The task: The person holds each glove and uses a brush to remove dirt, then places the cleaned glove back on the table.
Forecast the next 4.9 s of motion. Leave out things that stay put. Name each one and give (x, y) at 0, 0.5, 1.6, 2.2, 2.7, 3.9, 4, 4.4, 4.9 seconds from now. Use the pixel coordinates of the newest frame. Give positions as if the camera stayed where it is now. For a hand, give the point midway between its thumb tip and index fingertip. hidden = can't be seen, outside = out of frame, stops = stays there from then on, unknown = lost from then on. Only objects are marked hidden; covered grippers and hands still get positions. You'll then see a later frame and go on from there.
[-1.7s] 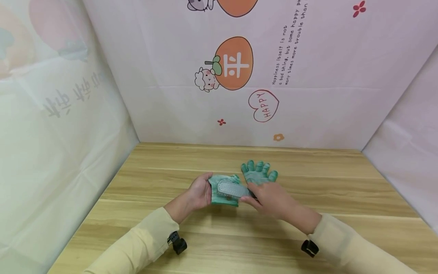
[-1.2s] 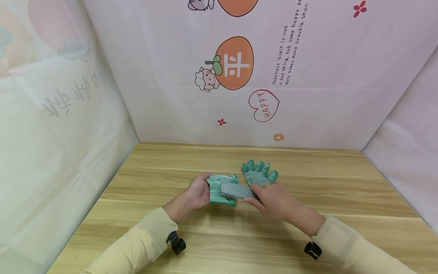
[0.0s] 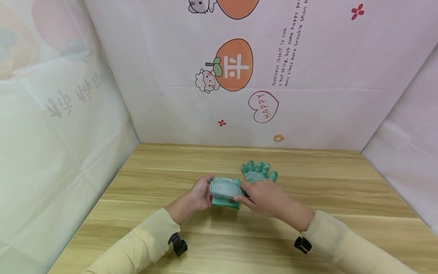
green knit glove: (225, 193) (224, 192) (220, 189) (219, 188) (217, 187) (223, 191) (223, 191) (221, 188) (217, 183)
gray-blue cleaning brush: (231, 190) (230, 193) (238, 195) (240, 196) (245, 197) (235, 191) (237, 191) (241, 192) (248, 194)
left hand: (222, 180) (222, 180) (218, 176) (216, 176) (214, 174) (221, 178) (220, 177) (219, 175) (212, 171)
right hand: (245, 197) (244, 198) (252, 203) (255, 205) (256, 201) (249, 199) (250, 200) (256, 201) (259, 199)

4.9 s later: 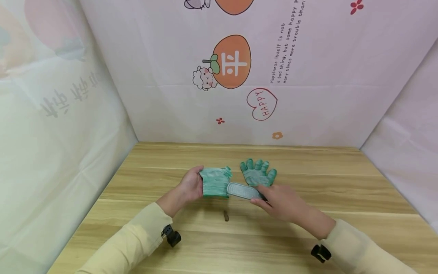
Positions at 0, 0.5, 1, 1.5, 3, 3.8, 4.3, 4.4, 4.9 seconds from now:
green knit glove: (216, 182) (214, 177) (211, 170) (208, 163) (215, 154) (216, 159) (214, 164) stops
gray-blue cleaning brush: (247, 193) (256, 195) (260, 197) (262, 200) (261, 204) stops
left hand: (210, 170) (210, 165) (207, 158) (205, 151) (213, 143) (217, 150) (216, 154) (215, 155) (213, 160)
right hand: (257, 198) (270, 205) (274, 206) (276, 209) stops

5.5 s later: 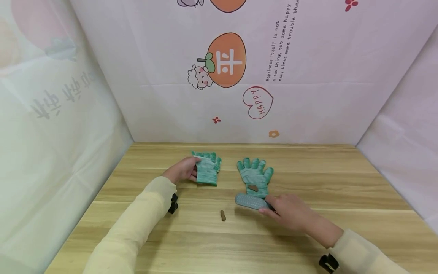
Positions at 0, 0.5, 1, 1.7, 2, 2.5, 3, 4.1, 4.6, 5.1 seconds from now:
left hand: (207, 163) (205, 167) (203, 166) (199, 167) (197, 166) (197, 163) (206, 160) (237, 167) (244, 172) (246, 174)

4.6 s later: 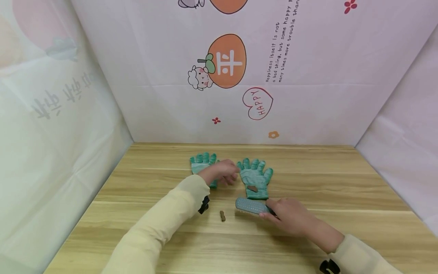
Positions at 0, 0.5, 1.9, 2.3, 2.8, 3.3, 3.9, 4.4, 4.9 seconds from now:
green knit glove: (255, 178) (255, 178) (257, 179) (256, 179) (252, 178) (246, 175) (240, 171) (238, 170) (235, 169)
flat brown dirt clump: (253, 189) (253, 189) (253, 188) (251, 188) (246, 186) (241, 182) (238, 177) (235, 177) (231, 175)
left hand: (244, 172) (246, 174) (252, 182) (252, 182) (248, 176) (246, 174) (243, 169) (241, 167) (237, 165)

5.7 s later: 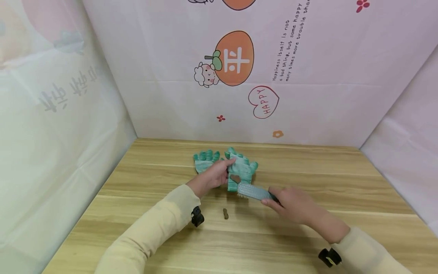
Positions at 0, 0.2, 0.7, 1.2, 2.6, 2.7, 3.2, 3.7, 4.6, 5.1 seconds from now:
green knit glove: (241, 170) (239, 170) (236, 173) (237, 174) (239, 178) (239, 178) (239, 179) (239, 181) stops
gray-blue cleaning brush: (258, 193) (256, 191) (255, 188) (254, 183) (246, 179) (246, 179) (248, 182) stops
left hand: (241, 163) (241, 164) (238, 165) (240, 165) (238, 165) (237, 165) (231, 165) stops
right hand: (272, 203) (271, 201) (270, 197) (268, 193) (259, 188) (259, 189) (262, 192) (263, 193) (260, 190) (263, 193)

